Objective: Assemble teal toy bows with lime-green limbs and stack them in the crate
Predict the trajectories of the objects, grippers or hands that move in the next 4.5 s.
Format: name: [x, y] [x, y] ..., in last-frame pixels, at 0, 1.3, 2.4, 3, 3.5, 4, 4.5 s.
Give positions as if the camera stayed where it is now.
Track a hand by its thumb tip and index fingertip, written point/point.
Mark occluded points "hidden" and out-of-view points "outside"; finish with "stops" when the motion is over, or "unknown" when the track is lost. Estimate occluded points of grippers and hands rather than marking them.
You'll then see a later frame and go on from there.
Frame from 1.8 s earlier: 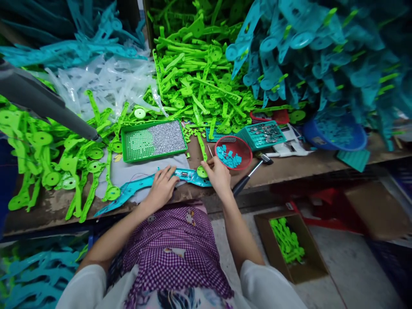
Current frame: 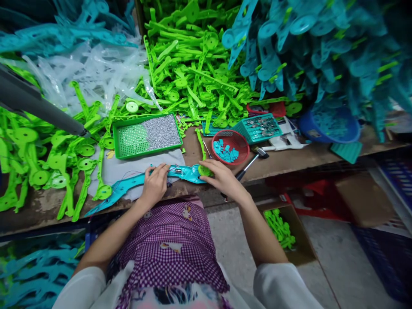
teal toy bow body: [149, 177] [147, 177] [156, 180] [164, 179] [169, 179] stops
lime-green bow limb with round end: [100, 174] [100, 174] [100, 174] [100, 174] [100, 174] [107, 189] [108, 188]
left hand: [166, 173]/[171, 166] [167, 172]/[172, 166] [138, 205]/[134, 198] [108, 222]/[109, 212] [102, 226]/[107, 218] [94, 199]/[100, 198] [104, 203]/[107, 198]

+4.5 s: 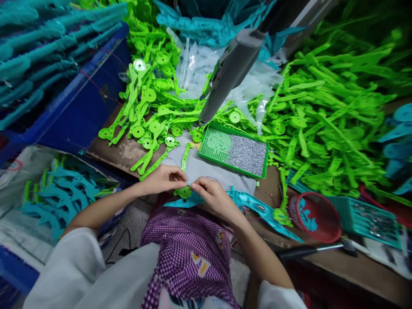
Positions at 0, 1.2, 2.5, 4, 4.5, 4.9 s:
left hand: [187, 186]/[187, 182] [185, 175]/[188, 172] [183, 180]/[184, 178] [181, 161]/[183, 156] [183, 164]/[185, 163] [182, 166]/[185, 161]
right hand: [193, 184]/[191, 189] [189, 157]/[189, 159] [183, 159]/[186, 160] [189, 161]/[189, 163] [190, 164]/[189, 158] [187, 161]/[188, 165]

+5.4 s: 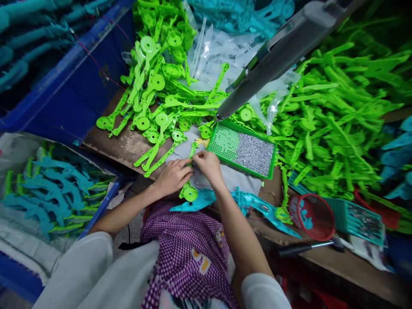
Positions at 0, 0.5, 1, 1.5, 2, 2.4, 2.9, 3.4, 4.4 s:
left hand: [191, 175]/[193, 172] [190, 174]/[190, 173] [190, 174]/[190, 172] [191, 174]/[192, 172] [187, 171]/[191, 157] [188, 172]/[192, 159] stops
right hand: [195, 156]/[194, 160] [193, 156]/[194, 160] [191, 154]/[193, 160] [194, 156]/[196, 160] [189, 162]/[187, 162] [192, 165]/[192, 165] [197, 173]/[195, 169] [194, 175]/[195, 177] [188, 175]/[195, 178]

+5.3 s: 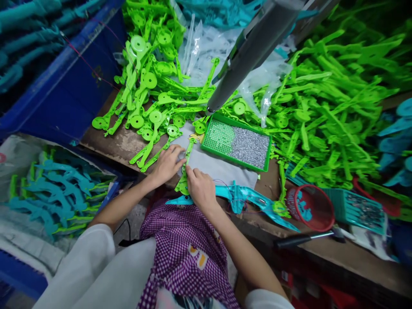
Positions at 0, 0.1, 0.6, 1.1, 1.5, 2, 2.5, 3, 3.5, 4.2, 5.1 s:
left hand: [185, 159]/[187, 152] [185, 160]/[187, 155] [181, 171]/[184, 162] [183, 197]/[181, 176] [177, 181]/[177, 176] [179, 181]/[183, 169] [179, 181]/[192, 172] [178, 181]/[189, 172] [180, 180]/[191, 167] [180, 179]/[190, 168] [190, 179]/[187, 170]
right hand: [189, 176]/[185, 167] [189, 176]/[185, 167] [226, 189]/[225, 180] [223, 183]/[224, 186] [211, 197]/[213, 183] [197, 177]/[194, 176] [190, 180]/[190, 180] [191, 181]/[190, 180] [190, 180]/[188, 178] [193, 180]/[192, 178] [198, 193]/[192, 184]

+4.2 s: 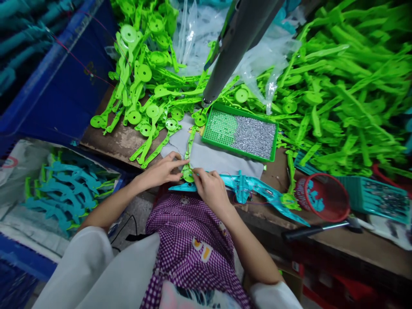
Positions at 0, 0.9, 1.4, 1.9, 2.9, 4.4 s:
left hand: [181, 174]/[191, 161] [191, 173]/[188, 164] [196, 175]/[188, 167] [194, 174]/[188, 165] stops
right hand: [194, 173]/[193, 171] [200, 186]/[194, 178] [201, 188]/[196, 184] [210, 175]/[210, 178] [224, 175]/[221, 179] [210, 182]/[206, 177]

